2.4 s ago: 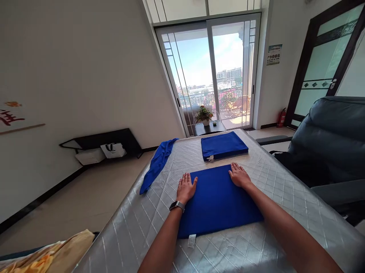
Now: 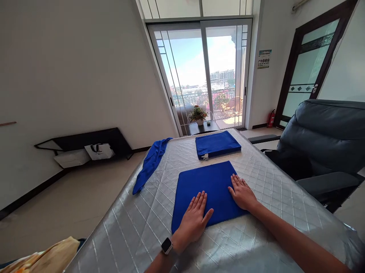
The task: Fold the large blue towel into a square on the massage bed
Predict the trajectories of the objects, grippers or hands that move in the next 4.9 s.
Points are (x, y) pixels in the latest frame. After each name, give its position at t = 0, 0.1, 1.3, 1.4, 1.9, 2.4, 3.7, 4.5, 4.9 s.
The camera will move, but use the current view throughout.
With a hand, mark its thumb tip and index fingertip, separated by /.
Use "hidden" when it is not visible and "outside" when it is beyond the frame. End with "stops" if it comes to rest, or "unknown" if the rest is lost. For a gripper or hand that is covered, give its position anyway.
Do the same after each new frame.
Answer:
folded blue towel: (208, 194) (208, 194) (204, 195) (202, 195) (219, 202) (225, 179) (215, 141) stops
left hand: (211, 212)/(208, 194) (196, 221)/(194, 203) (181, 236)/(183, 226) (177, 230)/(182, 225) (158, 222)/(162, 214) (187, 144)/(185, 147) (198, 152)/(200, 152) (209, 152)/(209, 146) (211, 155)/(209, 149)
right hand: (229, 187)/(231, 176) (229, 187)/(231, 177) (247, 190)/(242, 189) (245, 185)/(241, 185) (275, 178)/(265, 171) (247, 131)/(244, 134) (237, 143)/(236, 143) (228, 147)/(226, 142) (227, 150)/(226, 144)

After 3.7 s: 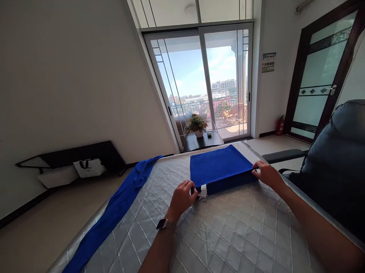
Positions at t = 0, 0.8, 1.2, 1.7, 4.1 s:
left hand: (193, 189)/(196, 189) (210, 189)/(210, 178) (214, 195)/(212, 181) (104, 242)/(106, 230) unknown
right hand: (255, 170)/(254, 170) (240, 177)/(237, 167) (240, 182)/(237, 170) (241, 188)/(241, 174) unknown

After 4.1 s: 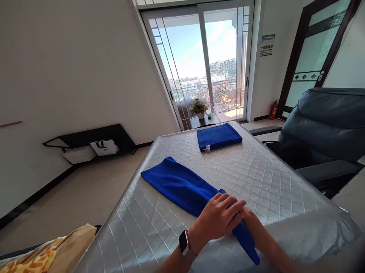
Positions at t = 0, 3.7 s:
large blue towel: (191, 193) (233, 232)
left hand: (245, 217)/(248, 205) (176, 192)/(177, 195)

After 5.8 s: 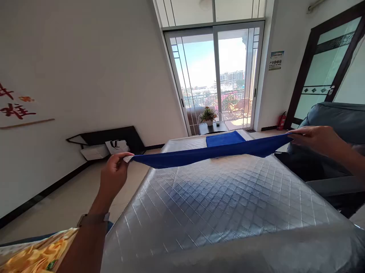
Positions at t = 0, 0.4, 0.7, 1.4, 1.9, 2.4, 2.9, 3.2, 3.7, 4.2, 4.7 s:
large blue towel: (214, 154) (214, 182) (213, 191) (213, 195) (213, 195) (213, 195) (213, 195) (213, 195) (213, 195) (210, 194) (210, 194)
left hand: (128, 161)/(132, 156) (148, 215)/(153, 209) (146, 228)/(149, 226) (174, 177)/(173, 173) (171, 179)/(168, 174) (169, 179)/(167, 174) (162, 180)/(166, 177) (167, 178)/(168, 177) (167, 178)/(167, 175) (156, 175)/(163, 177) (169, 180)/(169, 175)
right hand: (290, 137)/(290, 134) (279, 189)/(275, 188) (285, 202)/(279, 200) (238, 168)/(237, 164) (241, 166)/(241, 161) (218, 169)/(218, 163) (192, 180)/(193, 173) (205, 175)/(205, 170) (248, 166)/(249, 160) (214, 170)/(213, 165) (170, 186)/(172, 179)

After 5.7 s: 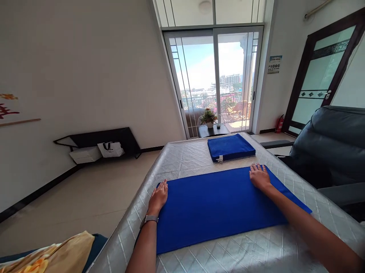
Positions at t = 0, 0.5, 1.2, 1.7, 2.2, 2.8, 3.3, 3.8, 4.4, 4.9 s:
left hand: (166, 185)/(167, 180) (167, 188)/(167, 181) (166, 189)/(165, 182) (166, 188)/(164, 183) (163, 212)/(163, 199) (160, 233)/(164, 218) (158, 238)/(165, 224) (159, 214)/(161, 205) (170, 186)/(168, 180) (170, 186)/(168, 179)
right hand: (249, 172)/(249, 166) (218, 182)/(218, 174) (224, 195)/(224, 183) (278, 196)/(280, 184) (283, 196)/(284, 184) (234, 205)/(230, 190) (218, 186)/(219, 177) (258, 170)/(261, 164) (258, 171)/(261, 165) (209, 184)/(210, 175)

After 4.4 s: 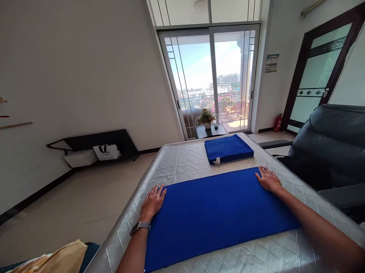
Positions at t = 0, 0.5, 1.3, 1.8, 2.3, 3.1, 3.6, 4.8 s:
large blue towel: (216, 212) (216, 212) (216, 212) (216, 212) (216, 212) (212, 208) (224, 214) (197, 222)
left hand: (164, 192)/(162, 186) (164, 192)/(162, 185) (172, 189)/(167, 190) (268, 200)/(262, 205) (333, 232)/(335, 223) unknown
right hand: (256, 174)/(260, 167) (205, 190)/(206, 180) (261, 171)/(262, 164) (262, 170)/(263, 164) (265, 166)/(262, 164) (265, 166)/(261, 162) (271, 151)/(268, 151) (164, 193)/(161, 192)

